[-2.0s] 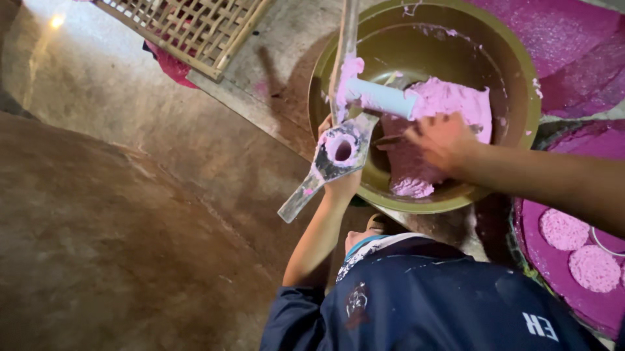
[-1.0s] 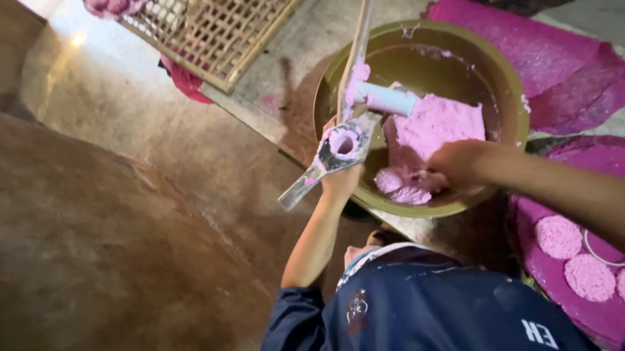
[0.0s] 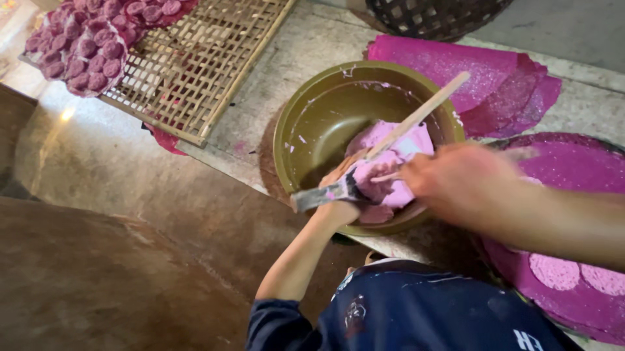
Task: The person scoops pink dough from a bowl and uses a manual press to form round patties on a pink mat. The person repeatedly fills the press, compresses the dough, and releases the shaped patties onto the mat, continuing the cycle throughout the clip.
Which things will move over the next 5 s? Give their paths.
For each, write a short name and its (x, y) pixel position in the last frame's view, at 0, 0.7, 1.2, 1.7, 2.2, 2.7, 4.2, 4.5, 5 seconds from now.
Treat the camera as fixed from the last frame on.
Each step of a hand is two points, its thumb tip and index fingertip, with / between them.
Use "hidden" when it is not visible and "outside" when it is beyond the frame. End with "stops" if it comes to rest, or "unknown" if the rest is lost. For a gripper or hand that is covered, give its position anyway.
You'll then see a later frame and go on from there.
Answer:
wooden dough press with brass barrel: (361, 178) (336, 145) (339, 141) (363, 169) (355, 174) (329, 160) (308, 148) (302, 151) (559, 267)
thin dough spatula: (395, 176) (386, 187) (386, 179) (443, 162) (409, 158) (388, 149) (385, 137) (388, 173) (387, 194)
left hand: (371, 184)/(370, 165) (352, 148)/(336, 124) (352, 150)/(321, 110) (378, 180)/(381, 156) (372, 178)/(372, 164) (349, 158)/(346, 145) (327, 171)/(326, 145) (325, 171)/(322, 149) (528, 286)/(534, 252)
right hand: (427, 187)/(418, 174) (400, 195)/(384, 167) (403, 189)/(388, 165) (405, 182)/(404, 169) (447, 159)/(434, 156) (437, 166)/(415, 142) (397, 148)/(385, 128) (405, 183)/(395, 168) outside

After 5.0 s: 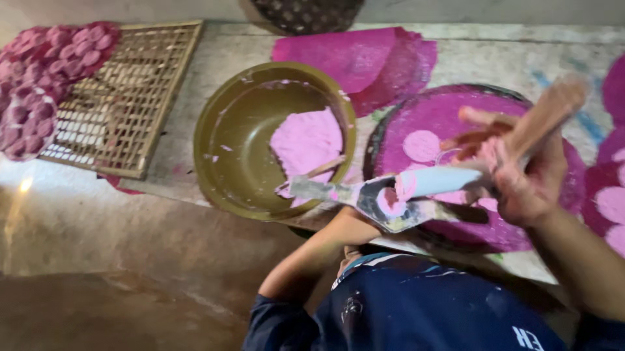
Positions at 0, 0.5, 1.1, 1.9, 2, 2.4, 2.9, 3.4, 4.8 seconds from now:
wooden dough press with brass barrel: (405, 195) (507, 229) (506, 189) (474, 154) (478, 153) (461, 148) (469, 147) (489, 156) (547, 161)
left hand: (409, 220)/(411, 188) (512, 260)/(515, 236) (428, 123)/(466, 95) (403, 117)/(412, 116) (410, 112)/(417, 111) (401, 100)/(408, 102) (409, 101)/(418, 102) (436, 120)/(443, 118) (507, 98)/(533, 91)
right hand: (497, 167)/(535, 87) (539, 243)/(541, 193) (560, 204)/(530, 233) (504, 160)/(521, 203) (508, 159)/(530, 199) (489, 161)/(492, 184) (499, 156)/(506, 190) (528, 179)/(505, 187) (583, 189)/(556, 216)

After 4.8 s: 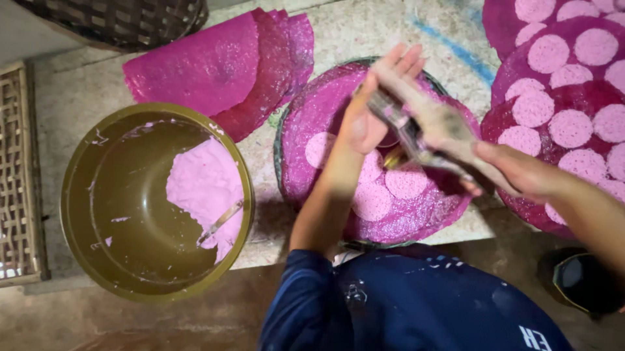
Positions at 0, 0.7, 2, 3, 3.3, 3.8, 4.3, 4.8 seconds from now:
wooden dough press with brass barrel: (435, 132) (396, 112) (375, 100) (535, 103) (536, 107) (461, 302) (374, 336) (141, 301)
thin dough spatula: (221, 222) (221, 222) (221, 222) (221, 222) (221, 222) (221, 222) (221, 222) (230, 197)
white ring mold: (385, 132) (385, 132) (385, 132) (381, 127) (334, 107) (320, 101) stops
left hand: (367, 84)/(394, 59) (325, 74)/(334, 83) (309, 48)/(316, 64) (390, 151)/(367, 94) (355, 131)/(314, 77) (450, 320)/(460, 286) (345, 328)/(341, 295) (174, 306)/(157, 301)
right hand: (478, 143)/(462, 174) (422, 110)/(445, 134) (403, 105)/(411, 116) (563, 148)/(512, 143) (547, 154)/(509, 150) (516, 323)/(509, 270) outside/(455, 336) (187, 222)/(163, 208)

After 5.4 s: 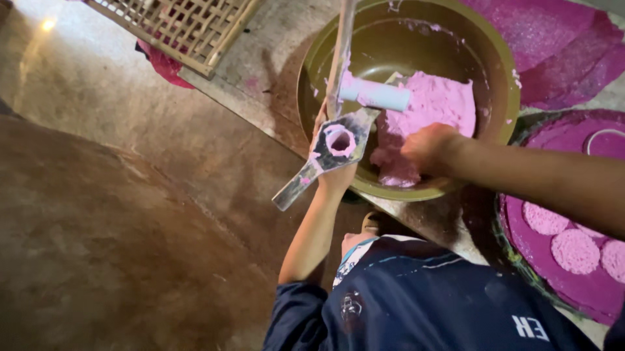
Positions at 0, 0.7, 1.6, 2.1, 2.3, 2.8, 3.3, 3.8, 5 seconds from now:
wooden dough press with brass barrel: (340, 138) (384, 139) (370, 100) (382, 99) (406, 124) (374, 134) (351, 121) (364, 99) (604, 219)
thin dough spatula: (447, 144) (460, 131) (414, 151) (426, 138) (465, 118) (456, 137) (446, 126) (424, 135) (410, 153)
left hand: (361, 128)/(350, 116) (402, 152)/(391, 105) (387, 116)/(375, 84) (393, 109)/(385, 75) (418, 127)/(403, 85) (387, 144)/(383, 104) (376, 126)/(364, 115) (387, 111)/(377, 78) (566, 245)/(567, 216)
right hand: (423, 162)/(425, 162) (530, 137)/(503, 128) (453, 176)/(439, 151) (465, 164)/(447, 139) (497, 128)/(480, 120) (531, 144)/(524, 142) (511, 139)/(481, 121) (448, 147)/(437, 131) outside

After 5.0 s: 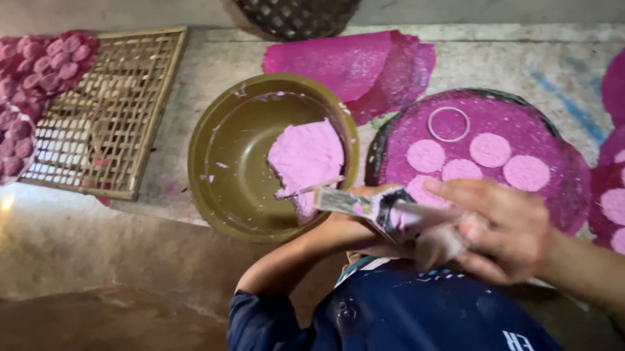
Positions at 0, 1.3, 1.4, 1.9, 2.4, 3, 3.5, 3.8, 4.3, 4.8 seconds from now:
wooden dough press with brass barrel: (405, 216) (603, 206) (586, 204) (560, 209) (473, 213) (442, 165) (449, 167) (433, 164) (445, 166) (440, 164)
white ring mold: (448, 124) (448, 124) (448, 124) (418, 193) (420, 204) stops
round woven tray with pink mat: (474, 171) (475, 191) (484, 192) (479, 185) stops
left hand: (409, 241)/(408, 213) (389, 205)/(381, 192) (401, 225)/(385, 208) (422, 220)/(424, 206) (393, 138)/(441, 136) (374, 125)/(385, 120) (381, 127)/(396, 124) (377, 117)/(384, 119) (381, 119)/(396, 120) (381, 109)/(409, 107)
right hand: (453, 243)/(461, 218) (572, 278)/(567, 238) (559, 272)/(561, 232) (529, 273)/(526, 232) (521, 248)/(474, 256) (475, 182)/(481, 214) (477, 179)/(497, 213) (460, 180)/(462, 198) (474, 181)/(472, 194) (469, 189)/(460, 190)

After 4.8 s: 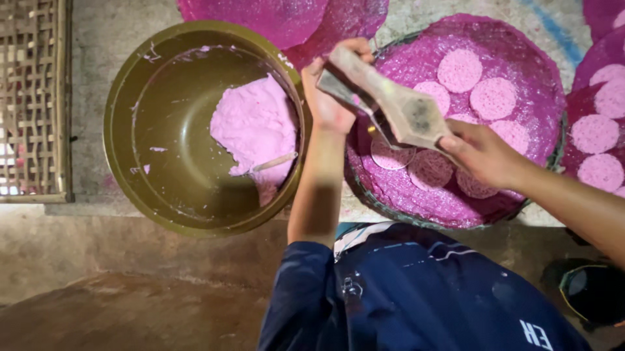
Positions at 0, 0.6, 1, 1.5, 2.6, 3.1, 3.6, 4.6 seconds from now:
wooden dough press with brass barrel: (405, 117) (556, 113) (568, 117) (565, 121) (555, 123) (423, 138) (386, 129) (404, 106)
white ring mold: (393, 149) (397, 141) (388, 102) (392, 111) (384, 138) stops
left hand: (320, 60)/(357, 50) (400, 167)/(384, 100) (398, 125)/(377, 59) (356, 107)/(351, 85) (387, 163)/(376, 103) (349, 80)/(366, 74) (306, 92)/(317, 100) (332, 64)/(339, 78)
right hand: (443, 140)/(434, 136) (587, 160)/(526, 137) (599, 173)/(546, 141) (595, 178)/(537, 148) (590, 177)/(533, 150) (460, 144)/(455, 179) (418, 129)/(435, 153) (441, 112)/(447, 120)

